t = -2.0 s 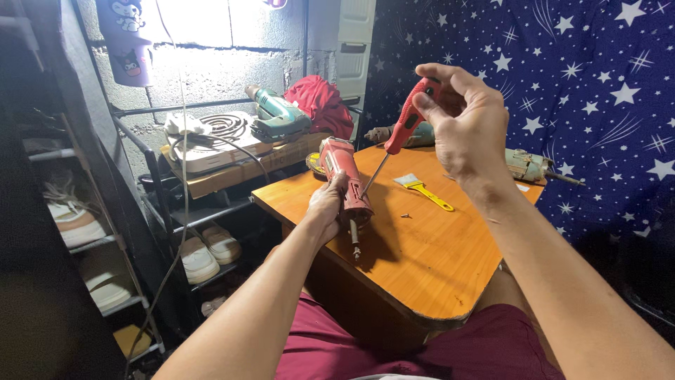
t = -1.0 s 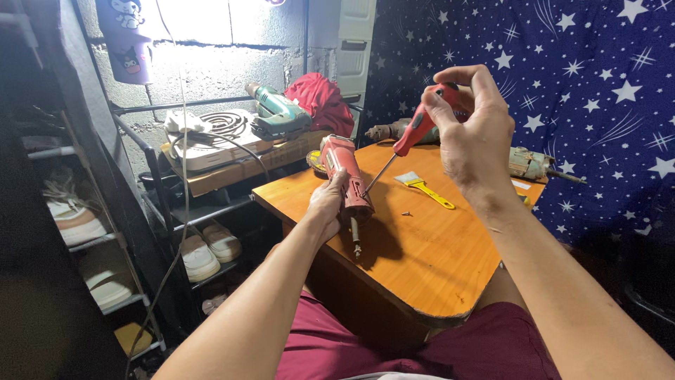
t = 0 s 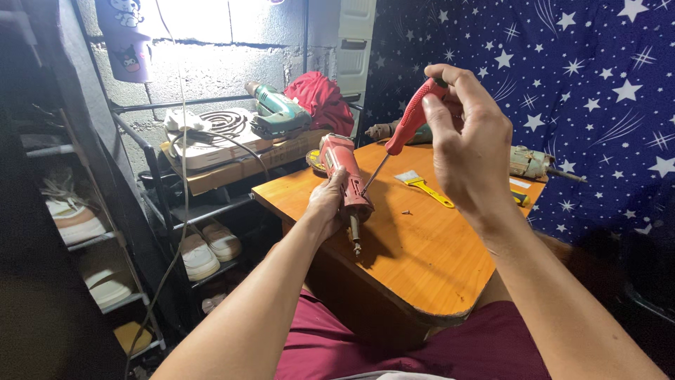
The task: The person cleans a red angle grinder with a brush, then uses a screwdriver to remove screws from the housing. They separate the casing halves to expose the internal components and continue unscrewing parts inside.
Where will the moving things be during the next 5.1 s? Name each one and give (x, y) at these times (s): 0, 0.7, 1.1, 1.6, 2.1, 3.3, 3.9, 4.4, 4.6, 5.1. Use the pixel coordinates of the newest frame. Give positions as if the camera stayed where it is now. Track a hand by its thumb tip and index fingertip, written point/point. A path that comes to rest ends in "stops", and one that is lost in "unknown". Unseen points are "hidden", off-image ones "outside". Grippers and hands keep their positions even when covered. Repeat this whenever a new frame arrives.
red-handled screwdriver: (404, 133) (409, 138) (407, 137) (409, 136) (410, 138) (409, 144) (412, 146) (421, 146) (426, 146) (443, 163)
right hand: (431, 97)/(430, 72) (426, 103)/(445, 79) (441, 104)/(438, 76) (443, 101)/(441, 76) (446, 101)/(445, 81) (431, 109)/(446, 85) (428, 116)/(445, 83) (463, 125)/(467, 93) (469, 119)/(476, 90) (453, 166)/(478, 169)

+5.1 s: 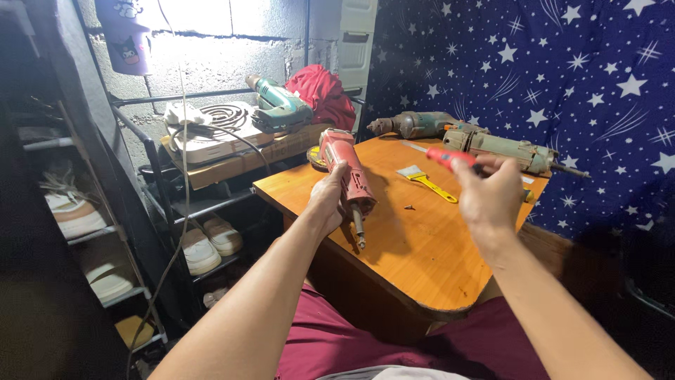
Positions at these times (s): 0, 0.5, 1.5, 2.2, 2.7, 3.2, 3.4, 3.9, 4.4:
red-handled screwdriver: (445, 157) (431, 190) hidden (437, 207) (437, 207) (437, 207) hidden hidden hidden
right hand: (455, 160)/(480, 163) (434, 196)/(455, 191) (373, 177)/(382, 165) (364, 187)/(366, 180) (372, 183)/(373, 184) (384, 188)/(386, 189) (401, 191)/(406, 191) (401, 214)/(407, 210) (384, 204)/(388, 189)

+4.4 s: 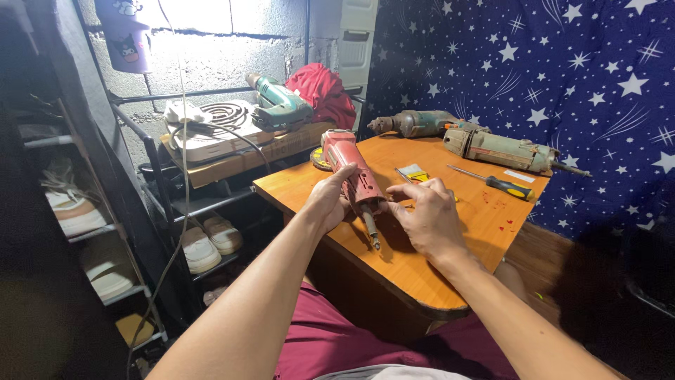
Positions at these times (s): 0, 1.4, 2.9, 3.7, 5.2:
red angle grinder: (350, 167) (350, 169) (358, 165) (377, 171) (370, 164)
left hand: (350, 165)/(360, 171) (350, 167)/(358, 173) (370, 171)/(369, 179) (364, 170)/(374, 181) (368, 165)/(377, 173)
right hand: (385, 203)/(389, 188) (402, 194)/(407, 196) (374, 183)/(390, 181) (407, 184)/(392, 192) (401, 183)/(388, 190)

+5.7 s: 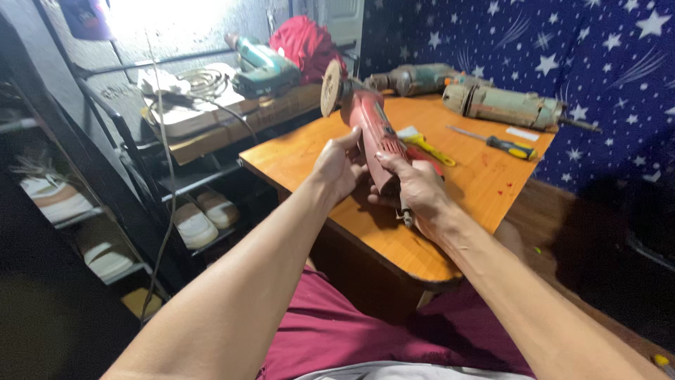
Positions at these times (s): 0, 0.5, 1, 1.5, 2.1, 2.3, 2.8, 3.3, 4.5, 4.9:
red angle grinder: (372, 127) (372, 123) (367, 122) (370, 110) (362, 148) (356, 148) (355, 149) (368, 145) (364, 131) (363, 134)
red-handled screwdriver: (422, 156) (422, 156) (422, 156) (422, 156) (422, 156) (404, 145) (410, 138) (397, 136) hidden hidden
left hand: (355, 126)/(369, 131) (350, 111)/(367, 117) (354, 98)/(374, 106) (354, 71)/(379, 81) (318, 104)/(353, 107) (317, 104)/(357, 109) (322, 106)/(368, 115) (337, 97)/(364, 108) (347, 87)/(355, 97) (343, 93)/(349, 103)
right hand: (385, 154)/(374, 167) (373, 164)/(387, 168) (365, 158)/(373, 160) (358, 158)/(395, 122) (410, 140)/(420, 136) (413, 162)/(439, 153) (415, 159)/(434, 170) (413, 140)/(422, 140) (360, 158)/(369, 157) (390, 125)/(365, 133)

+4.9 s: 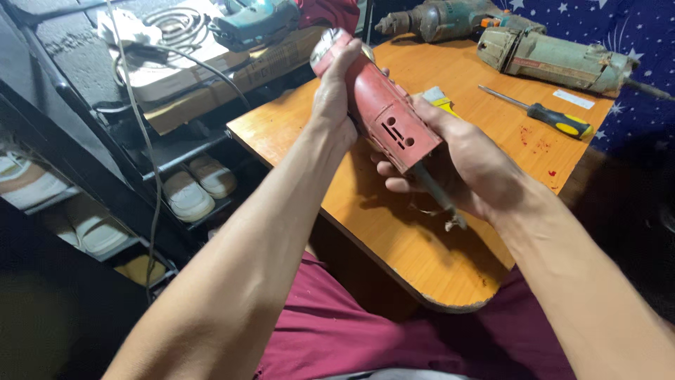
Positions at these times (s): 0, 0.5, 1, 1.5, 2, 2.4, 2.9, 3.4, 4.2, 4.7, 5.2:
red angle grinder: (380, 103) (371, 102) (377, 102) (389, 96) (392, 90) (401, 89) (393, 86) (389, 100) (401, 95) (402, 101) (392, 102)
left hand: (354, 45)/(361, 57) (344, 44)/(351, 62) (344, 47)/(354, 49) (370, 34)/(379, 37) (386, 40)/(383, 49) (402, 41)/(395, 33) (395, 33)/(392, 36) (389, 54)/(392, 63) (402, 43)/(410, 53) (398, 35)/(397, 49) (389, 45)/(400, 56)
right hand: (419, 99)/(383, 106) (423, 109)/(415, 159) (443, 111)/(397, 161) (409, 85)/(374, 112) (387, 129)/(386, 134) (399, 129)/(393, 139) (382, 142)/(385, 138) (380, 148)/(380, 149) (393, 154)/(391, 158) (443, 89)/(397, 121) (395, 126)/(413, 152)

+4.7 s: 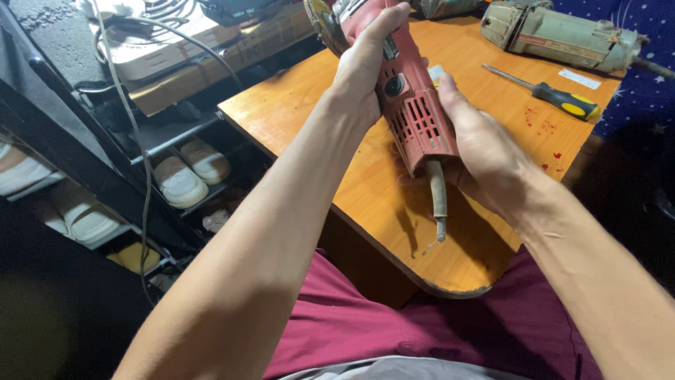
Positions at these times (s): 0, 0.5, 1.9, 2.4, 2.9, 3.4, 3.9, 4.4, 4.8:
red angle grinder: (403, 84) (392, 85) (407, 77) (412, 84) (407, 78) (401, 77) (396, 75) (394, 88) (396, 102)
left hand: (401, 13)/(398, 30) (390, 24)/(401, 37) (370, 27)/(394, 29) (381, 23)/(401, 41) (399, 28)/(403, 38) (383, 28)/(398, 33) (375, 33)/(402, 43) (375, 41)/(404, 51) (381, 61)/(396, 66)
right hand: (447, 71)/(398, 106) (396, 111)/(413, 138) (465, 94)/(420, 104) (487, 86)/(421, 109) (492, 91)/(421, 123) (447, 110)/(413, 118) (437, 119)/(413, 112) (423, 142)/(417, 111) (467, 106)/(424, 125)

